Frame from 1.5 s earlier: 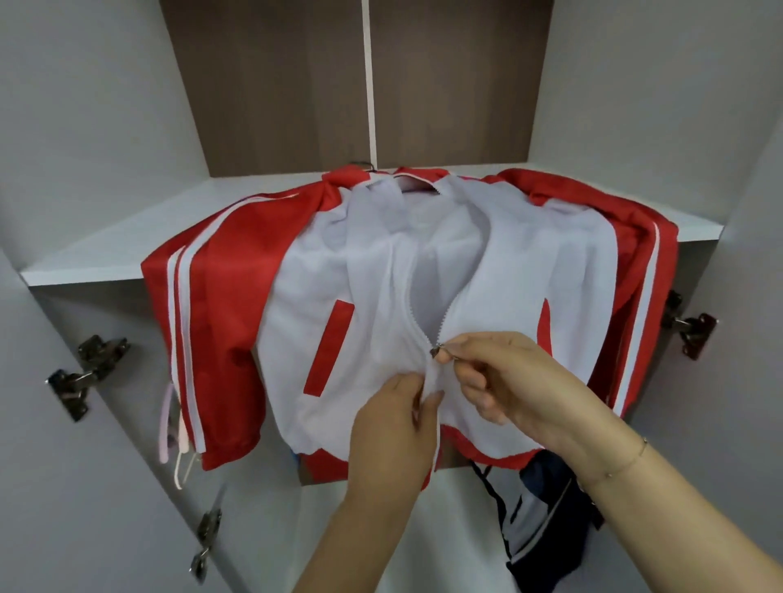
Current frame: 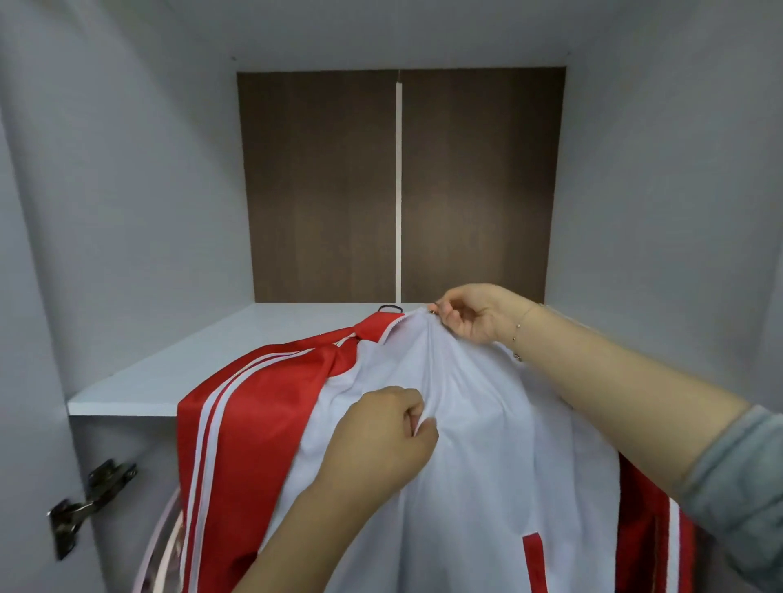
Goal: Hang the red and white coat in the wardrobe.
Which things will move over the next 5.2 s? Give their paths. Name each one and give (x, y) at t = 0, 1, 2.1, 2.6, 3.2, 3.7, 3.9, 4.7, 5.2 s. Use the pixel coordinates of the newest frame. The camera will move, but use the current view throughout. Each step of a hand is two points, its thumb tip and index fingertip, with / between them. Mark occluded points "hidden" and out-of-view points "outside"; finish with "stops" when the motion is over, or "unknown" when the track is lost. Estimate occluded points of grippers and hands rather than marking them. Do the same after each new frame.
red and white coat: (434, 459) (428, 432) (440, 427) (473, 528) outside outside outside outside outside
dark purple hanger: (390, 308) hidden (438, 244) (470, 333) (556, 533) outside outside (544, 435) (546, 430)
left hand: (428, 417)/(401, 431) (428, 374)/(393, 380) (418, 383)/(410, 381) (249, 474)/(229, 457) (237, 499)/(246, 516) outside (487, 581)/outside (485, 570)/(490, 555) (514, 558)/(520, 544)
right hand: (437, 312)/(432, 311) (422, 305)/(423, 315) (422, 240)/(432, 244) (449, 315)/(444, 326) (531, 499)/(530, 545) outside outside (545, 497)/(539, 518) (546, 457)/(543, 481)

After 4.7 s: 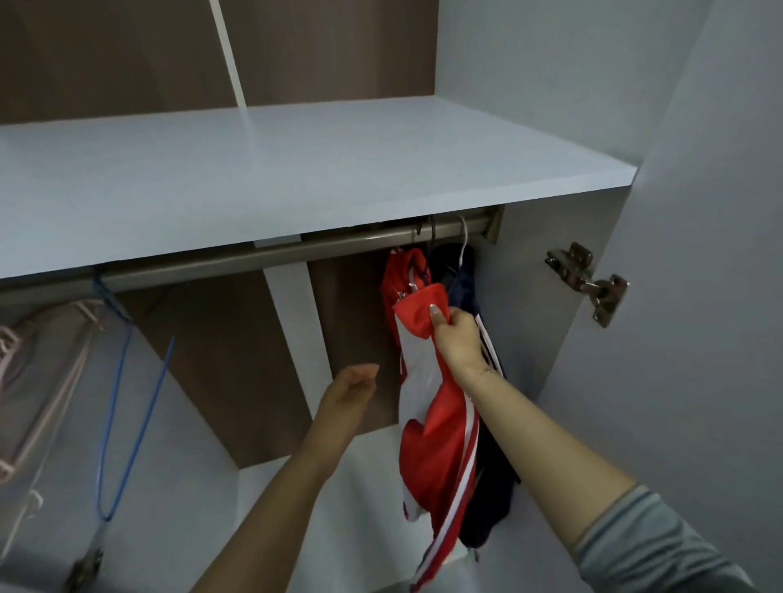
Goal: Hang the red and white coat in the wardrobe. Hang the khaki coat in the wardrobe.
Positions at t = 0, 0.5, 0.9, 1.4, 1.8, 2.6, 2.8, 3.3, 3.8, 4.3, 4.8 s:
red and white coat: (431, 403) (426, 380) (433, 409) (428, 387) (423, 380) (423, 380) (423, 380) hidden hidden hidden hidden
left hand: (375, 383)/(380, 370) (402, 366)/(407, 354) (402, 383)/(408, 369) (403, 392)/(413, 382) (360, 506)/(372, 472) outside unknown
right hand: (432, 306)/(427, 325) (434, 268)/(431, 291) (456, 330)/(458, 336) (490, 413)/(474, 386) (477, 490)/(452, 471) outside unknown

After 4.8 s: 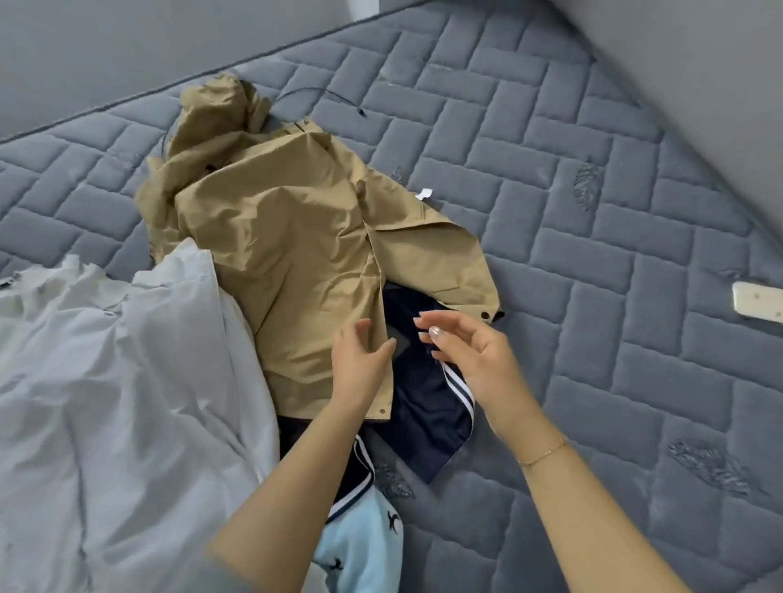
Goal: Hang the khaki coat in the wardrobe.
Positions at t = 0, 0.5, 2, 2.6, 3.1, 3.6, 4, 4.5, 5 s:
khaki coat: (306, 245) (301, 255) outside outside outside outside outside outside hidden
left hand: (391, 336)/(366, 317) (388, 352)/(365, 327) unknown
right hand: (431, 331)/(420, 317) (446, 383)/(435, 373) outside unknown

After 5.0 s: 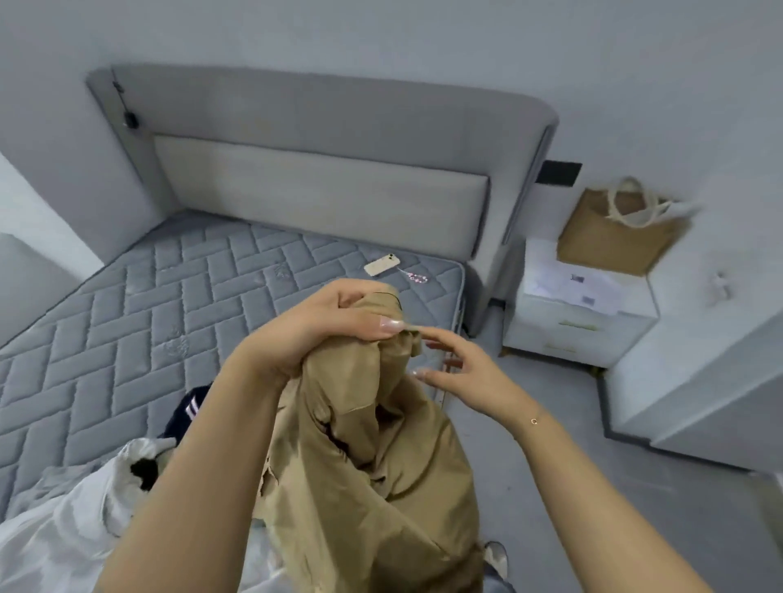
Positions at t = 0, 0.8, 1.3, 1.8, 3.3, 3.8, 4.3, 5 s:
khaki coat: (367, 459) (746, 420) outside outside outside outside outside outside
left hand: (399, 330)/(378, 338) (705, 323)/(694, 305) outside outside outside outside outside outside
right hand: (414, 370)/(408, 330) outside outside outside outside outside outside outside

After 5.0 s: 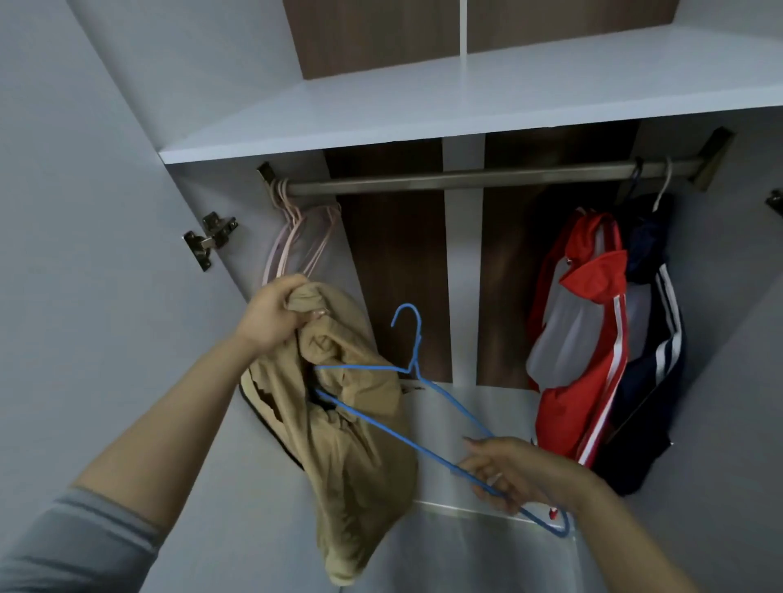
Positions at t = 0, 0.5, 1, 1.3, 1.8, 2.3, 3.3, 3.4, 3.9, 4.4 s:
khaki coat: (336, 416) (368, 426) (378, 425) (368, 427) (354, 406) (407, 387) (383, 363) (381, 353) (385, 256) (410, 137)
blue hanger: (422, 410) (397, 389) (387, 371) (374, 373) (334, 381) (365, 322) (367, 253) (360, 241) (348, 32) outside
left hand: (319, 316)/(312, 301) (333, 380)/(332, 350) (355, 328)/(356, 325) (336, 312)/(342, 313) (273, 332)/(282, 328) (317, 306)/(302, 310) (325, 257)/(338, 250) (323, 243)/(332, 235) (344, 162)/(330, 87) outside
right hand: (456, 443)/(453, 482) (421, 418)/(422, 452) (420, 393)/(429, 435) (421, 399)/(431, 378) (422, 321)/(419, 350) (454, 248)/(471, 274) (456, 283)/(471, 269) (455, 256)/(475, 263) (482, 75)/(509, 109) outside

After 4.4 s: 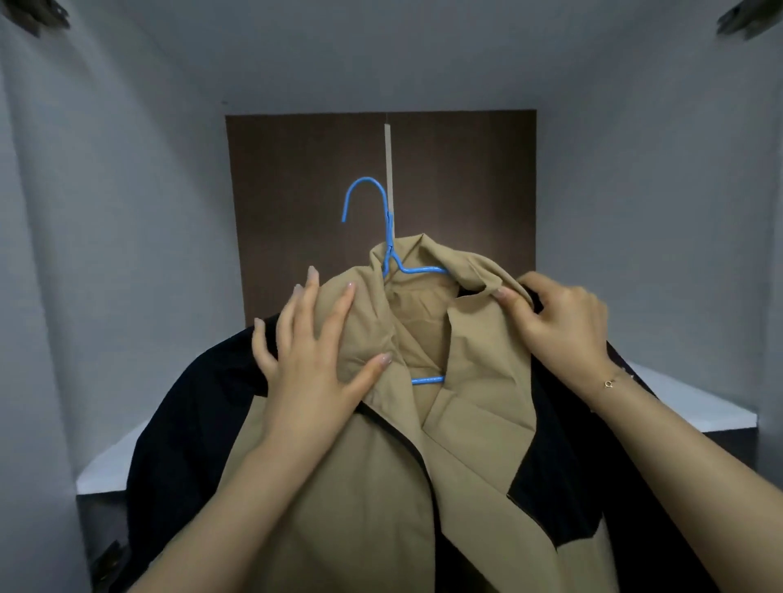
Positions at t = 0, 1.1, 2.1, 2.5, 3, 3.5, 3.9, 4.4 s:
khaki coat: (410, 452) (409, 426) (415, 534) (419, 562) (417, 499) (430, 574) outside outside
blue hanger: (398, 271) (405, 330) (406, 358) hidden hidden hidden hidden hidden
left hand: (385, 352)/(350, 285) (419, 349)/(404, 341) (459, 486)/(463, 451) outside outside outside outside outside
right hand: (498, 285)/(519, 306) (451, 334)/(463, 344) (510, 415)/(502, 411) outside outside outside outside outside

